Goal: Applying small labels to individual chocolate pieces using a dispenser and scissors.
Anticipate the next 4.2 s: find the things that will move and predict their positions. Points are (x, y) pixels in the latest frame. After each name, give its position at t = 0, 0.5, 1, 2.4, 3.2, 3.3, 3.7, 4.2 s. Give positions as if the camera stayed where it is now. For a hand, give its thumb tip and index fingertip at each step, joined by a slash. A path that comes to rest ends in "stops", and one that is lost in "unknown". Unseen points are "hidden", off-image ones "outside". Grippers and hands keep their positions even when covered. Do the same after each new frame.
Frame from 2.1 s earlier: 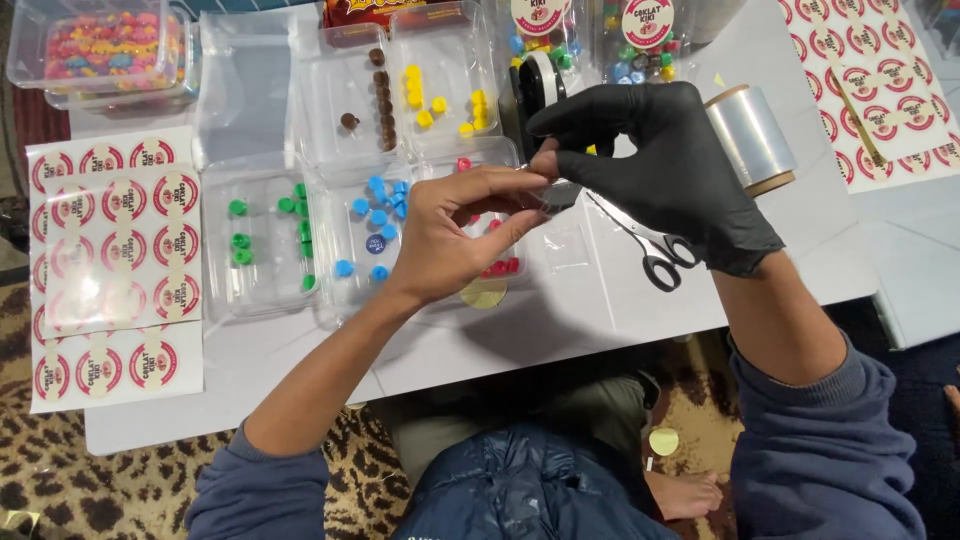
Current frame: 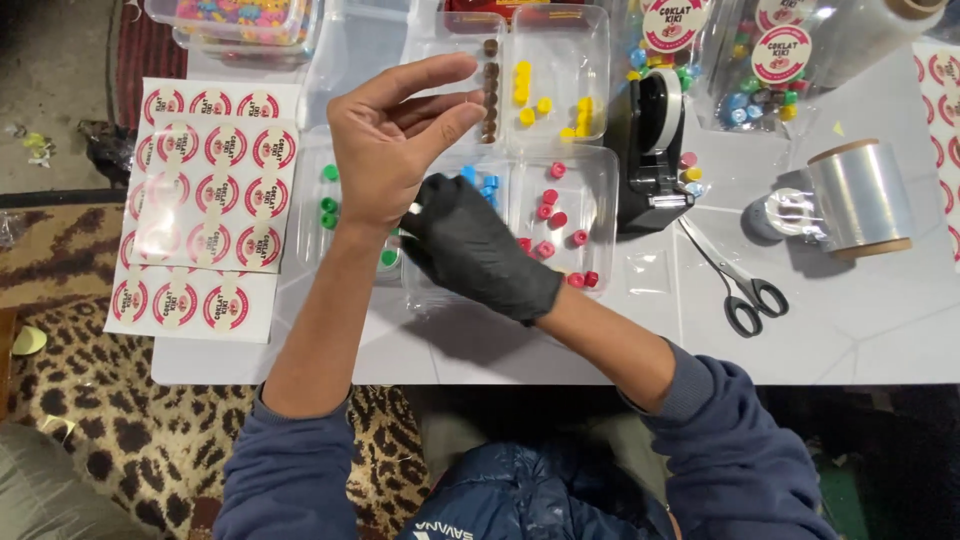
green chocolate piece: hidden hidden hidden (570, 153) (546, 162) (546, 160) (550, 160) (554, 168)
piece of clear plastic film: hidden hidden hidden (551, 128) (532, 154) (533, 153) (561, 146) (574, 149)
left hand: (483, 115)/(465, 69) (468, 113)/(450, 63) (451, 103)/(431, 53) (549, 175)/(548, 116) (553, 183)/(548, 118) (554, 181)/(549, 118) (555, 179)/(549, 116) (560, 191)/(559, 128)
right hand: (429, 203)/(425, 185) (373, 189)/(376, 203) (407, 182)/(410, 194) (570, 162)/(576, 134) (545, 162)/(556, 142) (545, 162)/(556, 142) (597, 129)/(597, 99) (549, 168)/(563, 123)

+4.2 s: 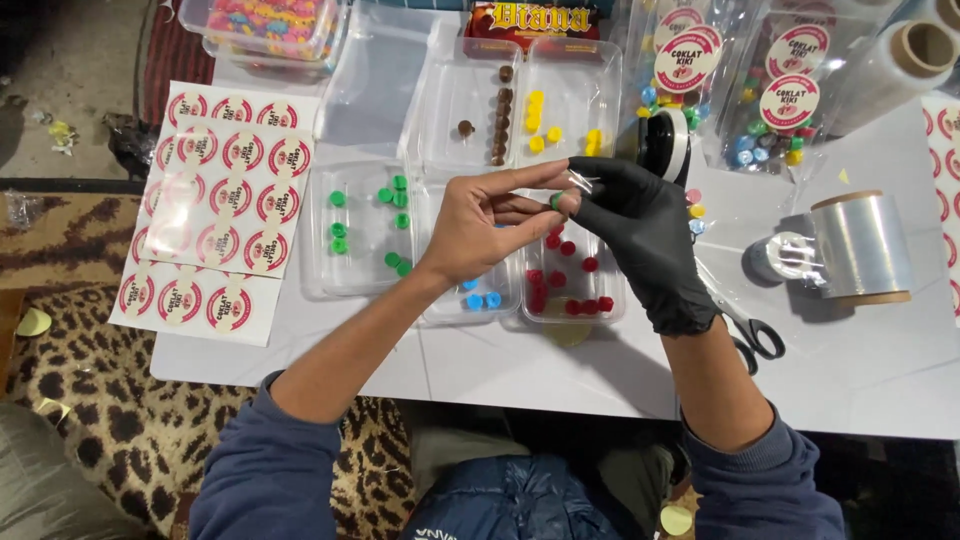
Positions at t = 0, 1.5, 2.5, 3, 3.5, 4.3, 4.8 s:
left hand: (561, 224)/(564, 164) (556, 217)/(549, 147) stops
right hand: (552, 202)/(568, 158) (654, 271)/(678, 230) (733, 289)/(742, 257) (734, 293)/(740, 253) (742, 351)/(745, 324) (745, 366)/(748, 329) (743, 367)/(748, 325)

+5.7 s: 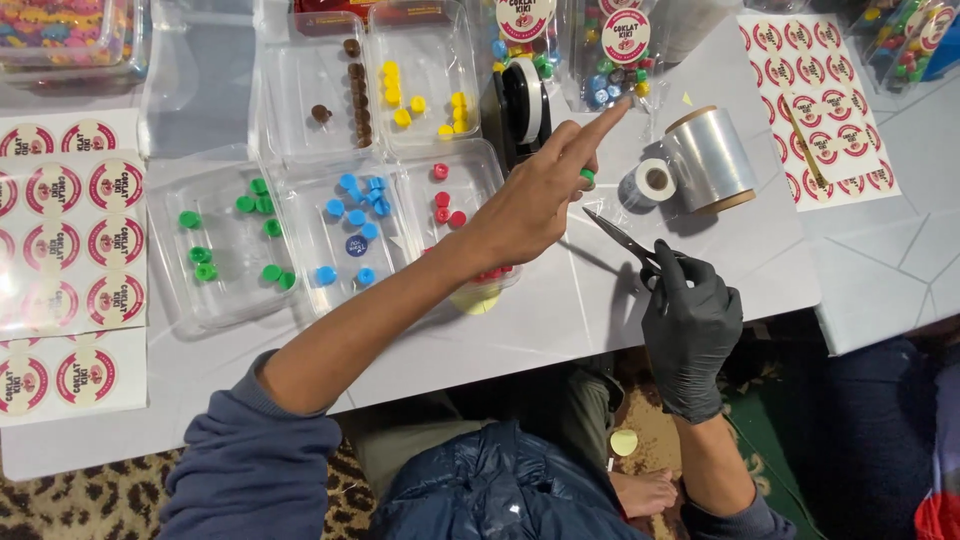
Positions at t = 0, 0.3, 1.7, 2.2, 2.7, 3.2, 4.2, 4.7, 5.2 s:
green chocolate piece: (586, 177) (597, 166) (528, 228) (530, 235) (522, 228) (510, 221) hidden hidden hidden
black-handled scissors: (638, 251) (640, 250) hidden hidden hidden hidden hidden (641, 281) (641, 281)
piece of clear plastic film: hidden hidden (539, 194) (545, 203) (576, 235) (573, 245) (568, 234) (534, 225) (541, 224)
left hand: (557, 191)/(623, 104) (575, 184)/(610, 78) (529, 240)/(524, 156) (527, 241)/(533, 155) (512, 229)/(527, 145) (496, 226)/(510, 149) (495, 227)/(518, 180) (506, 232)/(539, 214) (496, 245)/(535, 218)
right hand: (670, 271)/(661, 243) (666, 276)/(661, 243) (546, 210)/(556, 165) (548, 223)/(555, 188) (531, 222)/(538, 182) (530, 231)/(531, 201) (543, 224)/(546, 188) (535, 234)/(539, 192) (540, 248)/(547, 202)

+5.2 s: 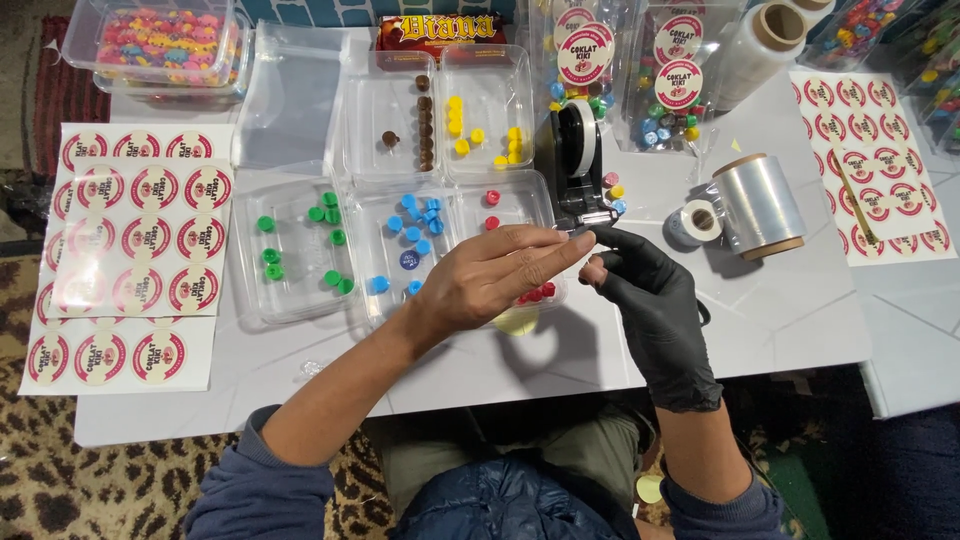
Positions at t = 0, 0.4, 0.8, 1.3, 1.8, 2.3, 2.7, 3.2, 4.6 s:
piece of clear plastic film: (594, 251) (599, 258) (596, 261) (588, 247) (585, 243) (593, 226) (597, 246) (594, 248) (571, 238)
left hand: (556, 265)/(596, 242) (558, 280)/(596, 255) (557, 275)/(594, 253) (581, 273)/(570, 192) (572, 260)/(565, 201) (540, 222)/(551, 188) (569, 265)/(553, 177) (567, 262)/(550, 178) (557, 257)/(546, 186)
right hand: (588, 274)/(596, 232) (602, 267)/(596, 229) (599, 275)/(599, 238) (578, 270)/(608, 197) (568, 255)/(592, 197) (572, 248)/(588, 193) (558, 262)/(582, 187) (559, 261)/(575, 203) (555, 233)/(567, 218)

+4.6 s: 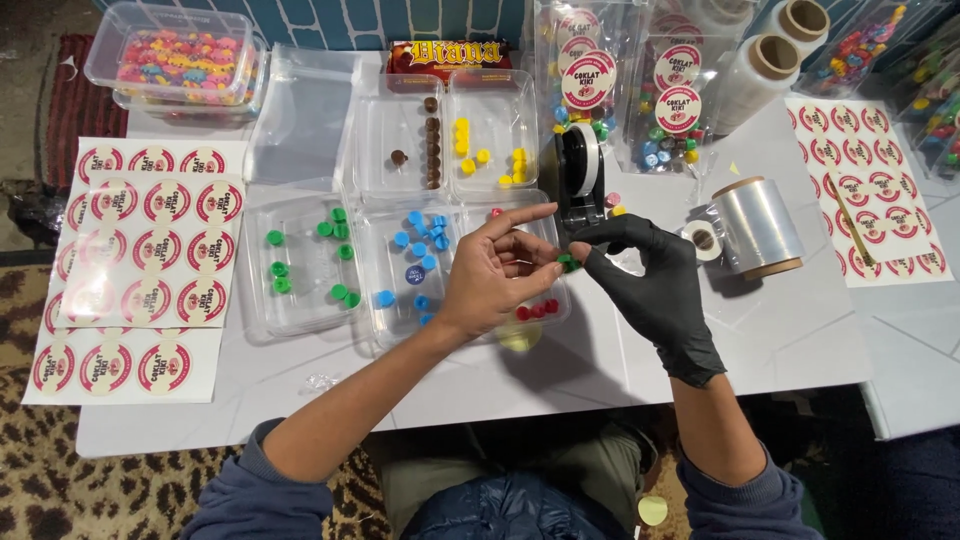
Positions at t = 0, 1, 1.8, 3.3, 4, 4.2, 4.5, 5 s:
green chocolate piece: (567, 261) hidden (555, 243) (532, 228) (546, 233) (549, 232) (538, 223) (536, 231)
piece of clear plastic film: (576, 255) (588, 239) (597, 262) (538, 229) (554, 233) (557, 234) (543, 227) (542, 234)
left hand: (562, 273)/(552, 204) (557, 250)/(553, 215) (544, 246)/(551, 225) (532, 225)/(527, 203) (544, 238)/(539, 211) (548, 240)/(538, 210) (543, 226)/(532, 196) (540, 232)/(531, 207)
right hand: (561, 250)/(573, 235) (572, 254)/(563, 251) (552, 251)/(578, 227) (554, 245)/(556, 247) (564, 245)/(593, 193) (554, 247)/(582, 199) (546, 259)/(566, 215) (545, 245)/(562, 241)

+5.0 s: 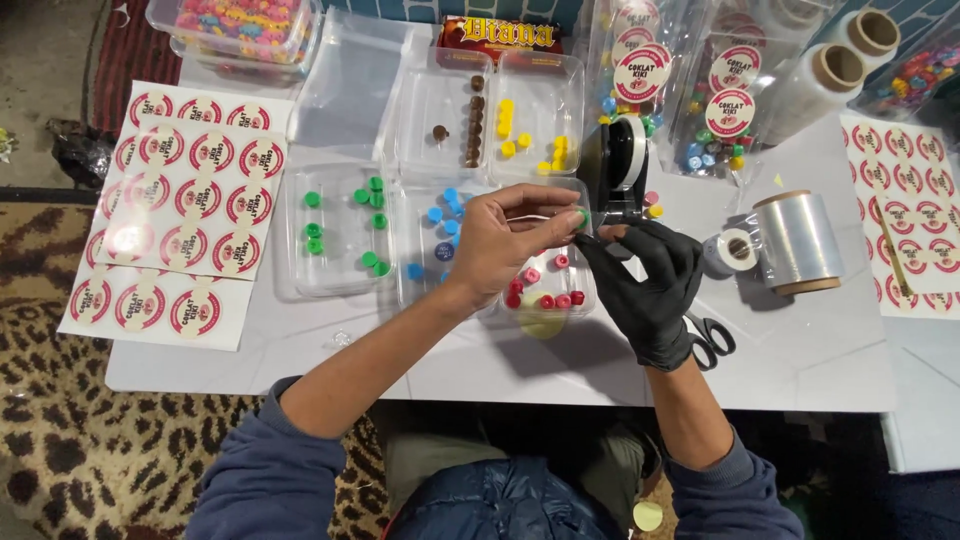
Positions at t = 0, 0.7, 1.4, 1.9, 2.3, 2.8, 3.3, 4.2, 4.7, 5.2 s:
green chocolate piece: (579, 216) (575, 223) (600, 225) (596, 224) (593, 224) (585, 238) (580, 235) (569, 225) (568, 219) (582, 223)
piece of clear plastic film: (583, 220) (580, 224) (600, 225) (597, 225) (595, 226) (587, 239) (583, 237) (574, 228) (573, 221) (585, 225)
left hand: (584, 217)/(576, 192) (584, 220)/(587, 206) (595, 251)/(591, 189) (596, 242)/(582, 189) (586, 235)/(581, 189) (585, 256)/(589, 197) (578, 247)/(590, 188) (572, 237)/(579, 186) (572, 216)/(577, 182) (577, 220)/(576, 191)
right hand: (584, 232)/(603, 229) (577, 222)/(586, 230) (588, 228)/(625, 215) (599, 225)/(619, 219) (592, 235)/(613, 213) (569, 249)/(597, 211) (570, 244)/(589, 211) (578, 228)/(598, 229) (607, 251)/(587, 224) (583, 252)/(686, 190)

